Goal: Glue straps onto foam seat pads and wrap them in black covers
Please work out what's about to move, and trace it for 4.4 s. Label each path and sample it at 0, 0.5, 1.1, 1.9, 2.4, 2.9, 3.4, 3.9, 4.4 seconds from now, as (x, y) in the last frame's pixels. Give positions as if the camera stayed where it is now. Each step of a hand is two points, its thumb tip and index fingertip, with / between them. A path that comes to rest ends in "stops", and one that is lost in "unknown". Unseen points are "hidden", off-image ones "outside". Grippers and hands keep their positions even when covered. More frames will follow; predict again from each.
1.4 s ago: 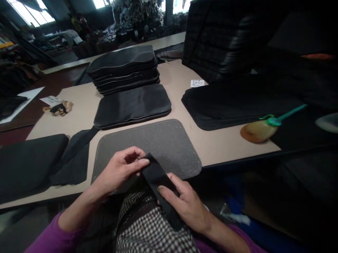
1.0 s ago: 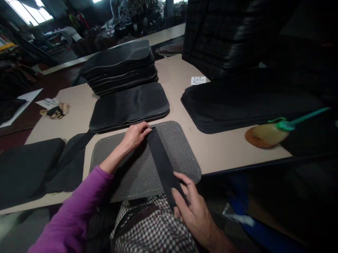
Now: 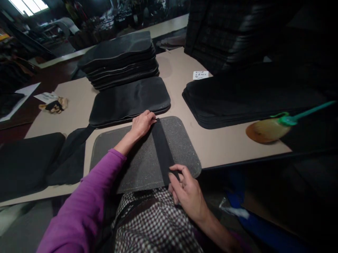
black fabric strap: (71, 148) (71, 148) (71, 148) (71, 148) (73, 145) (37, 164) (113, 217) (106, 200) (115, 160)
left hand: (155, 120)/(155, 118) (156, 124)/(157, 121) (157, 127)/(157, 124) (144, 121)/(145, 116) (78, 147)/(77, 147) (15, 160)/(41, 154) (105, 214)/(117, 209) (100, 168)/(102, 170) (112, 132)/(112, 133)
right hand: (169, 173)/(169, 170) (168, 176)/(170, 173) (165, 179)/(167, 177) unknown

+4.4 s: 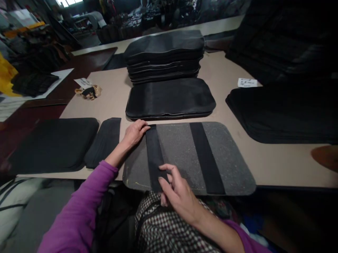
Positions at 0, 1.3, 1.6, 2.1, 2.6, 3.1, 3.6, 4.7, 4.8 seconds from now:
black printed fabric cover: (290, 111) (290, 111) (290, 111) (290, 111) (290, 111) (290, 111) (290, 111) (229, 120) (227, 120)
left hand: (149, 127)/(148, 128) (152, 131)/(154, 127) (153, 133)/(155, 128) (154, 134)/(156, 128) (153, 135)/(153, 127) (152, 132)/(152, 127) (163, 127)/(162, 120) (253, 120)/(232, 117) (254, 120)/(233, 118)
right hand: (160, 177)/(157, 170) (150, 181)/(152, 181) (149, 183)/(150, 182) (151, 184)/(147, 183) (151, 219)/(149, 222) (170, 222)/(166, 207) (274, 130)/(284, 117) (291, 114)/(298, 107) (289, 113)/(305, 108)

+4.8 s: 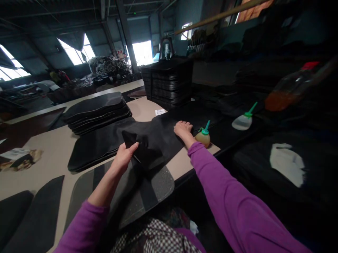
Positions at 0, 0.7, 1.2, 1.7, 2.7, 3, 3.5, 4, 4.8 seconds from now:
black printed fabric cover: (157, 139) (135, 149) (126, 186) (126, 182) (120, 184) (119, 183) (127, 179) (142, 172) (142, 169)
left hand: (141, 142)/(140, 142) (80, 171)/(76, 159) (62, 222)/(61, 206) (57, 220)/(63, 209) (72, 210)/(68, 200) (72, 210)/(68, 200) (74, 210)/(70, 199) (74, 210)/(67, 198) (76, 207)/(71, 197)
right hand: (175, 126)/(180, 121) (167, 129)/(169, 127) (150, 165)/(148, 163) (152, 165)/(149, 159) (156, 164)/(154, 160) (156, 165)/(154, 161) (156, 167)/(153, 162) (156, 170)/(153, 168) (157, 169)/(152, 167)

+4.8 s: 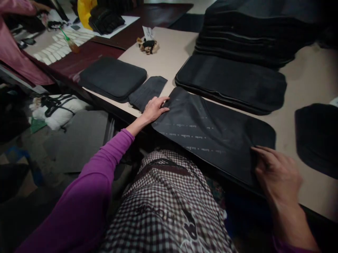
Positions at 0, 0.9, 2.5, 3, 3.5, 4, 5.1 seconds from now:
left hand: (167, 109)/(169, 100) (168, 108)/(170, 100) (157, 112)/(159, 110) (159, 115)/(159, 112) (161, 113)/(161, 107) (163, 111)/(162, 103) (164, 112)/(162, 103)
right hand: (259, 157)/(252, 149) (260, 156)/(253, 149) (256, 167)/(253, 162) unknown

